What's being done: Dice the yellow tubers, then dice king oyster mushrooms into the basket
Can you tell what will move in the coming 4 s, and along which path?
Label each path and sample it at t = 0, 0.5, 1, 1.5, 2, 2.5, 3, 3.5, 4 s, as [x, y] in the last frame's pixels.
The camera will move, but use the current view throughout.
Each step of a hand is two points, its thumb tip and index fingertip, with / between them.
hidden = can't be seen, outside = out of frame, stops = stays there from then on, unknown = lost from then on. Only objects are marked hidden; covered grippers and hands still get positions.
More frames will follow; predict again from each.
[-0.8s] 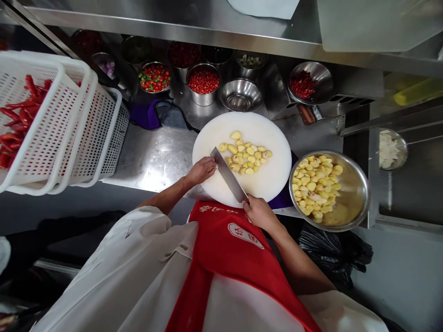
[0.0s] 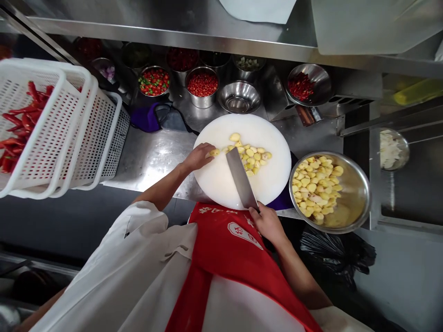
steel cleaver with black handle: [242, 182] [234, 177] [235, 167] [261, 178] [238, 178] [223, 178] [260, 180] [239, 181] [233, 186]
yellow tuber piece: hidden hidden hidden [230, 145] [215, 167] [212, 171] [220, 164] hidden hidden
yellow tuber piece: [235, 136] [235, 136] [235, 136] [235, 136] [235, 136] [235, 136] [237, 138] [212, 157] [217, 173]
left hand: [213, 157]/[216, 150] [218, 162]/[220, 163] [220, 161]/[223, 162] [231, 147]/[231, 143] [215, 169]/[214, 168] [214, 174]/[216, 174] [233, 143]/[241, 135] [212, 162]/[212, 155] [219, 177]/[220, 175]
right hand: [250, 207]/[248, 209] [247, 203]/[244, 197] [245, 194]/[242, 196] [261, 210]/[259, 211] [247, 205]/[245, 205] [239, 202]/[238, 204] [264, 212]/[261, 212] [249, 206]/[247, 207] [249, 212]/[245, 207]

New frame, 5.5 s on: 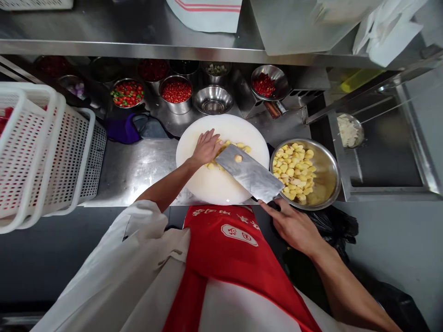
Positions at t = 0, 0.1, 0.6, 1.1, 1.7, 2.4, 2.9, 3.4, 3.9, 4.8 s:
steel cleaver with black handle: [252, 175] [250, 173] [215, 189] [257, 204] [241, 183] [273, 189] [320, 209] [288, 194] [257, 170] [341, 170]
large heap of diced yellow tubers: [235, 150] [235, 150] [235, 150] [235, 150] [240, 148] [361, 174] [418, 188] hidden hidden hidden
small handful of diced yellow tubers: hidden hidden hidden hidden hidden [230, 148] [230, 148] [235, 148] [242, 164] [327, 171]
left hand: [222, 144]/[219, 137] [222, 141]/[219, 133] [208, 171]/[196, 155] [205, 145]/[199, 135] [239, 174]/[229, 157] [278, 170]/[271, 155] [322, 184]/[318, 175] [236, 139]/[226, 132] [242, 172]/[245, 161] [323, 174]/[320, 166]
right hand: [276, 220]/[257, 203] [275, 216]/[256, 199] [239, 214]/[223, 200] [272, 245]/[261, 220] [244, 206]/[246, 204] [280, 218]/[280, 215] [329, 236]/[325, 232] [301, 223]/[295, 226] [258, 193]/[258, 196] [325, 197]/[323, 202]

